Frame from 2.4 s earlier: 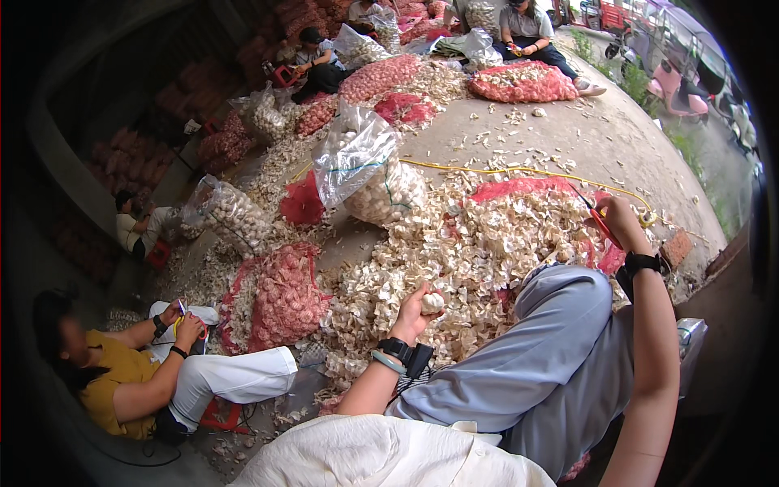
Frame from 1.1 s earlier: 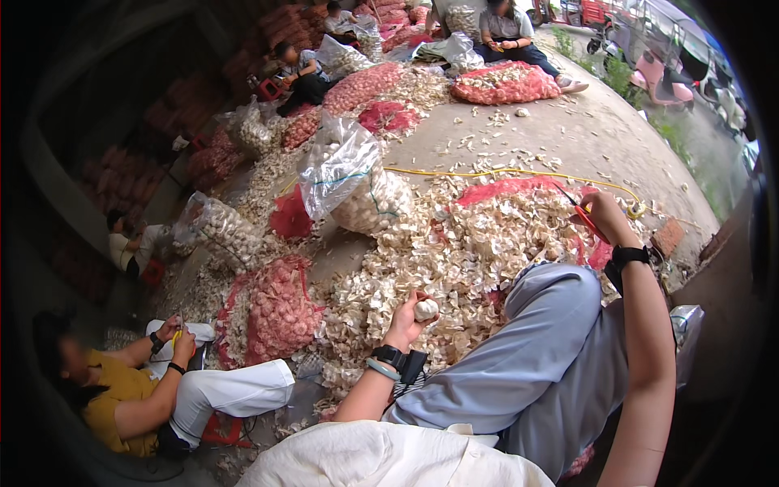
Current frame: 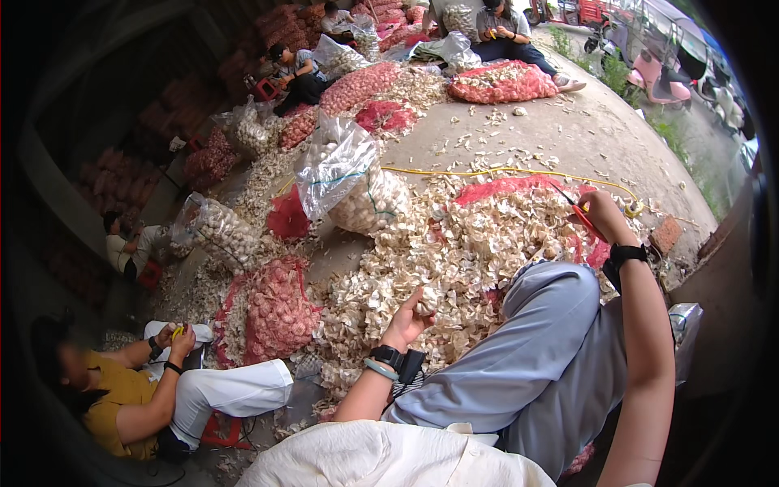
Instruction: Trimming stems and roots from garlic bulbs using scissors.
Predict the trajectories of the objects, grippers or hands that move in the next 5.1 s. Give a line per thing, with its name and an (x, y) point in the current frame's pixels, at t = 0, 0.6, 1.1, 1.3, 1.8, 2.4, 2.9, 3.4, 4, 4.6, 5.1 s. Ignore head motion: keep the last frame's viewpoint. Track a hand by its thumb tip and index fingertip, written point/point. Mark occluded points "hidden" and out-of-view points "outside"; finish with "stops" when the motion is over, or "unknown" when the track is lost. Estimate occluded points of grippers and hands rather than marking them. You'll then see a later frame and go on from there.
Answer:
white garlic bulb: (426, 306) (434, 305) (422, 307) (422, 311) (426, 303) (422, 310) (408, 302) (424, 309) stops
left hand: (418, 292)/(426, 295) (427, 296)/(434, 290) (411, 290)/(421, 291) (409, 290)/(420, 294) (417, 288)/(426, 290) (418, 292)/(423, 296) (395, 292)/(415, 293) (421, 298)/(428, 293) stops

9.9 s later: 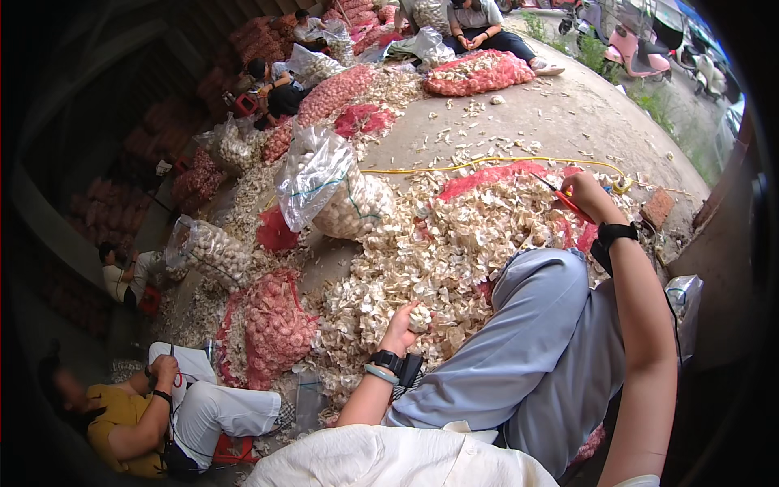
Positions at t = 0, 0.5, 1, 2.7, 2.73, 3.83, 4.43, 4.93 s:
red-handled scissors: (560, 195) (560, 194) (537, 185) (526, 212) (526, 212) (529, 211) stops
white garlic bulb: (419, 318) (417, 312) (409, 306) (417, 315) (417, 315) (415, 298) (412, 156) (455, 292)
left hand: (413, 302)/(423, 304) (410, 293)/(420, 299) (394, 294)/(413, 296) (410, 302)/(422, 303) (412, 302)/(422, 303) (416, 281)/(413, 273) (417, 145)/(413, 131) (453, 278)/(457, 277)
right hand: (557, 208)/(566, 195) (558, 208)/(567, 196) (531, 193)/(537, 181) (528, 212)/(533, 210) stops

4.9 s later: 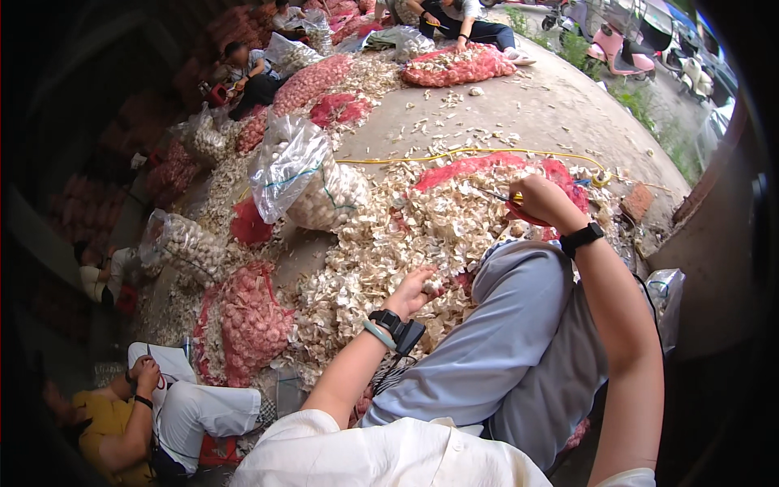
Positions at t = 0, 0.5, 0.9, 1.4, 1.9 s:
white garlic bulb: (432, 284) (419, 279) (414, 271) (406, 274) (403, 276)
left hand: (429, 270)/(434, 269) (414, 263)/(426, 265) (411, 259)/(417, 255) (410, 268)/(404, 258) (409, 277)/(404, 261)

